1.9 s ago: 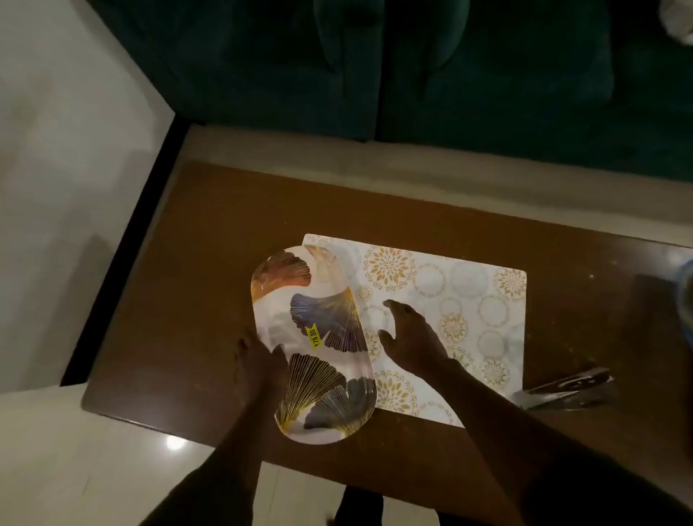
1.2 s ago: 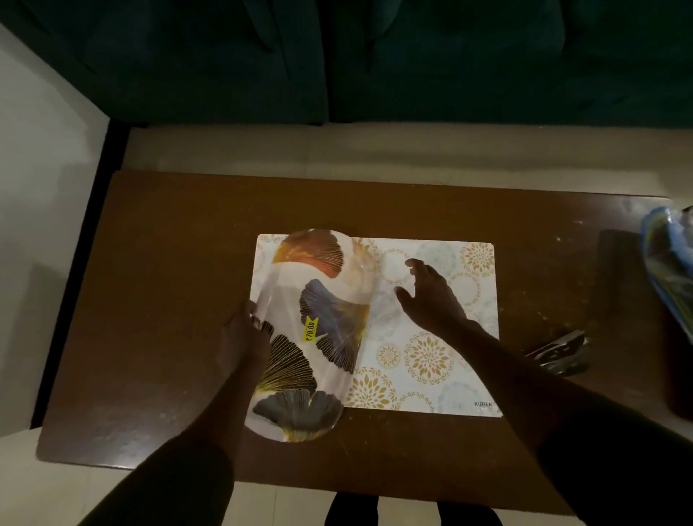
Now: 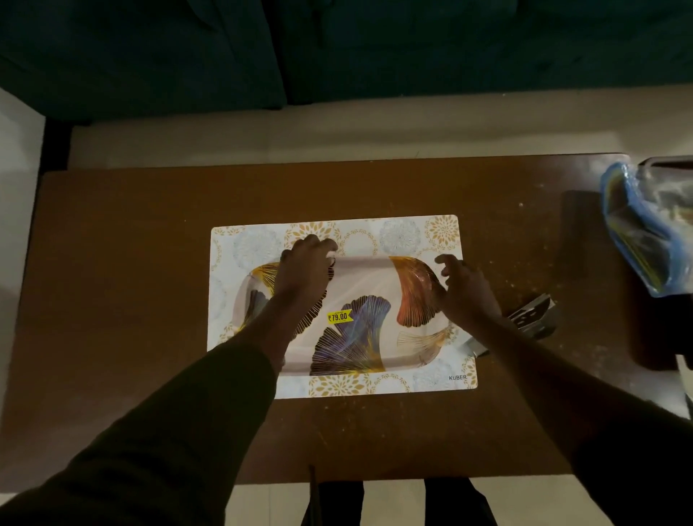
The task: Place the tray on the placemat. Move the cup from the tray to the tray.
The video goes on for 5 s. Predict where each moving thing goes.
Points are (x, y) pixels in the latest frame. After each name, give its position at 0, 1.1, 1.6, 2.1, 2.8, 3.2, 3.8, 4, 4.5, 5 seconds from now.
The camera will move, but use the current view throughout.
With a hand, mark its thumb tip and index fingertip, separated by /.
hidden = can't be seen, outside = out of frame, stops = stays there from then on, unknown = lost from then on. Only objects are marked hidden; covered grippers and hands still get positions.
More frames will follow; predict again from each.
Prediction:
metal napkin holder: (522, 323) (482, 321) (490, 305) stops
white cup: hidden outside outside outside outside outside outside outside (633, 191) (329, 286)
white cup: hidden outside outside outside outside outside outside outside outside (400, 267)
left hand: (323, 262)/(333, 246) (376, 277)/(380, 252) (405, 268)/(407, 240) (534, 266)/(527, 229) outside outside outside outside (645, 211)/(623, 162) (346, 303)/(320, 271)
right hand: (431, 279)/(437, 257) (489, 321)/(492, 277) (505, 277)/(540, 245) (640, 271)/(660, 244) outside outside outside outside (687, 194)/outside (413, 293)/(387, 249)

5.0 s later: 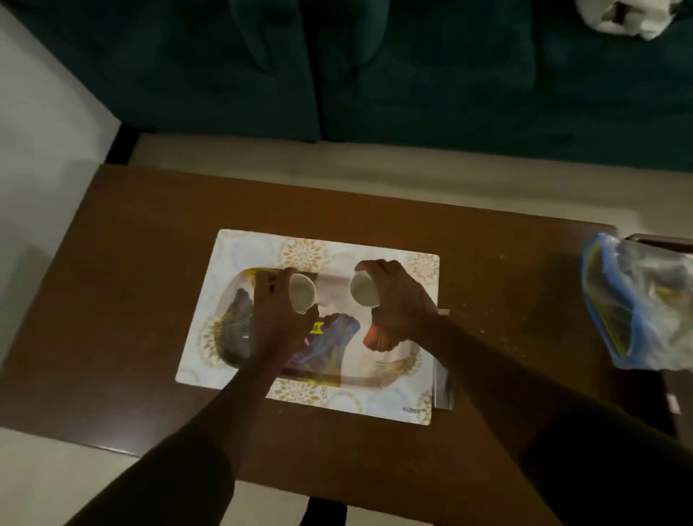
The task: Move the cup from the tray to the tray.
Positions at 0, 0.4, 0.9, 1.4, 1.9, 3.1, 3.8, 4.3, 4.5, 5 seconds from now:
white cup: (366, 287) (350, 308) (346, 305) (346, 303) (337, 297) stops
left hand: (314, 313)/(296, 279) (312, 313)/(288, 282) (310, 318)/(289, 282) (301, 316)/(294, 280) (309, 306)/(299, 270) (646, 305)/(640, 261) outside outside outside outside
right hand: (376, 315)/(359, 270) (357, 335)/(343, 286) (356, 326)/(327, 298) (334, 318)/(353, 281) (325, 311)/(348, 270) outside outside outside outside outside

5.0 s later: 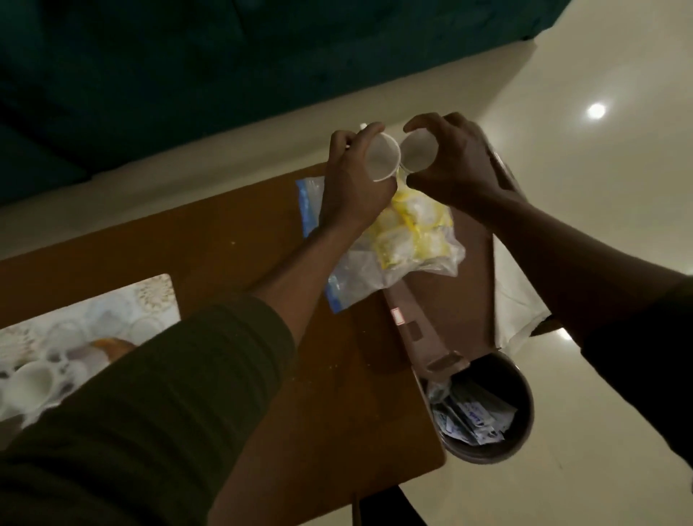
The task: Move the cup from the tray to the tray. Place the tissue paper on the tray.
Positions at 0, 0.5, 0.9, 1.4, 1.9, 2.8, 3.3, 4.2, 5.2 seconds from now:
white cup: (380, 156) (108, 274) outside (11, 469) (8, 472) outside (1, 447) outside outside
white cup: (418, 151) (152, 245) (45, 412) (56, 443) (57, 443) (52, 440) (54, 432) (26, 443) (41, 439)
left hand: (392, 178)/(378, 130) (134, 293)/(92, 244) (12, 460)/outside (25, 480)/outside outside (18, 485)/outside (16, 467)/outside outside (272, 307)/(256, 282)
right hand: (413, 177)/(413, 130) (138, 278)/(133, 227) (36, 449)/(14, 396) (33, 481)/(39, 420) (70, 431)/(47, 406) (46, 474)/(58, 477) (35, 471)/(48, 475) outside/(14, 468) (334, 299)/(329, 285)

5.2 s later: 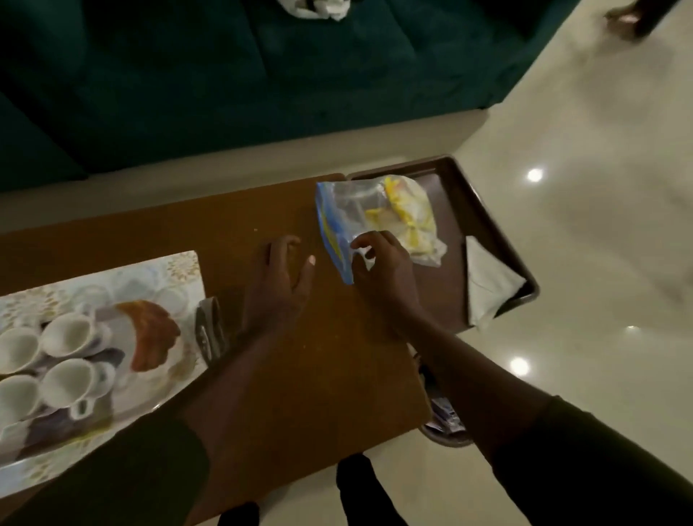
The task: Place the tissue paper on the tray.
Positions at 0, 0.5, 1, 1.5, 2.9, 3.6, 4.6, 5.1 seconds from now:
folded white tissue paper: (489, 281) (489, 281) (494, 278) (484, 275) (409, 267) (250, 292) (200, 334) (200, 339)
left hand: (313, 257)/(299, 240) (444, 284)/(436, 257) (486, 319)/(472, 284) (488, 320)/(474, 285) (378, 232)/(398, 249) (215, 274)/(220, 261) (186, 304)/(197, 276) (181, 314)/(204, 288)
right hand: (358, 257)/(354, 247) (509, 283)/(511, 271) (523, 292)/(532, 278) (490, 283)/(524, 257) (394, 274)/(407, 257) (239, 315)/(260, 283) (197, 341)/(210, 326) (201, 339)/(201, 326)

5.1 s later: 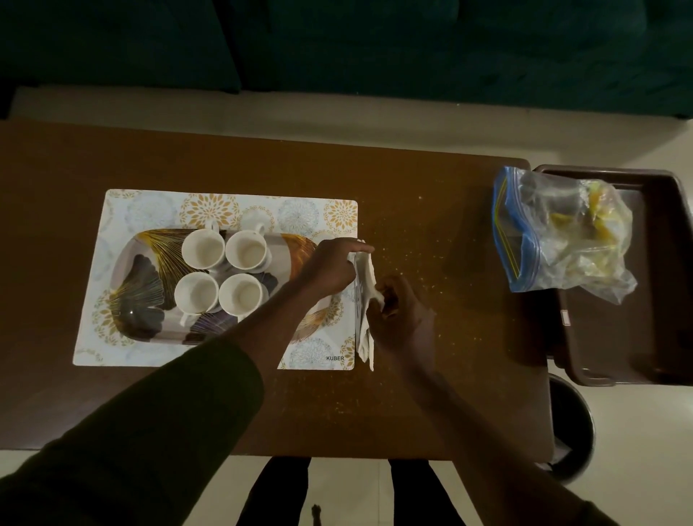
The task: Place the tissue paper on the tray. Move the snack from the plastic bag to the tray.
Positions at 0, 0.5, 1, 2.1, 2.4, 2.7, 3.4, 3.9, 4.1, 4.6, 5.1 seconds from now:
folded white tissue paper: (366, 298) (367, 302) (372, 355) stops
clear plastic bag with blue zip: (562, 233) (562, 233) (562, 233) (562, 235) (606, 218) (676, 227) (513, 304) (531, 293) (534, 302) (553, 318) (544, 306)
yellow snack packet: (605, 219) (605, 219) (605, 219) (605, 219) (628, 217) hidden hidden hidden hidden (522, 288) (505, 298)
yellow snack packet: (567, 231) (567, 231) (567, 231) (567, 231) (608, 233) hidden hidden hidden hidden (497, 314) (487, 304)
left hand: (344, 264)/(370, 245) (343, 260)/(367, 248) (369, 236)/(391, 227) (555, 245)/(531, 247) (631, 231)/(639, 224) outside (585, 272)/(570, 252) (605, 240)/(644, 233) (605, 252)/(643, 249) (621, 273)/(650, 259) (617, 258)/(645, 222)
right hand: (373, 301)/(376, 288) (372, 303)/(376, 292) (434, 265)/(431, 275) (656, 272)/(663, 257) outside/(691, 229) outside (597, 212)/(596, 210) (600, 285)/(581, 283) (550, 289)/(532, 284) (531, 338)/(535, 287) (522, 297)/(512, 292)

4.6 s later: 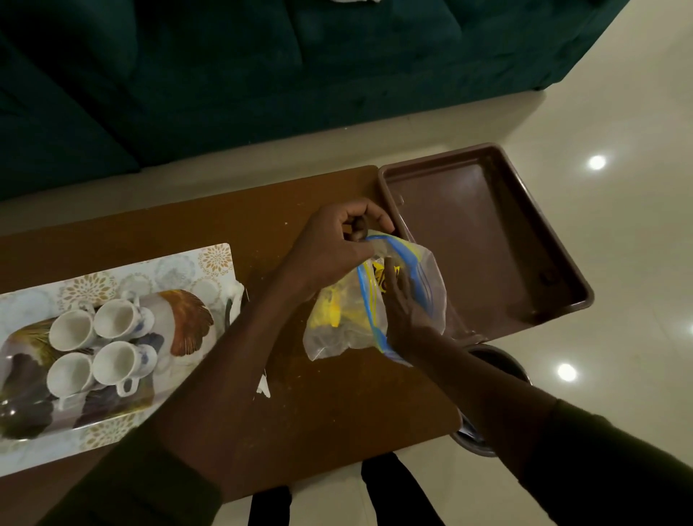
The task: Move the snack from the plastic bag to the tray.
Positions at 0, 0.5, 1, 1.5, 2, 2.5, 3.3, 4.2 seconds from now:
clear plastic bag with blue zip: (374, 298) (365, 289) (353, 284) (363, 256) (381, 227) (383, 219) (375, 233) (350, 247)
yellow snack packet: (386, 277) (366, 291) (384, 217) (468, 162) (482, 277) (447, 264) (456, 264) (456, 264)
yellow snack packet: (330, 309) (321, 303) (356, 288) (357, 283) (359, 260) (358, 258) (360, 268) (353, 262)
left hand: (375, 248)/(393, 230) (366, 237)/(384, 201) (344, 217)/(350, 186) (331, 204)/(343, 176) (344, 195)/(351, 164) (341, 193)/(347, 162) (348, 198)/(349, 165) (319, 214)/(318, 176)
right hand: (385, 320)/(380, 274) (361, 287)/(357, 285) (391, 187)/(394, 189) (487, 130)/(486, 150) (476, 248)/(497, 241) (457, 272)/(452, 255) (379, 228)/(363, 239) (354, 256)/(351, 237)

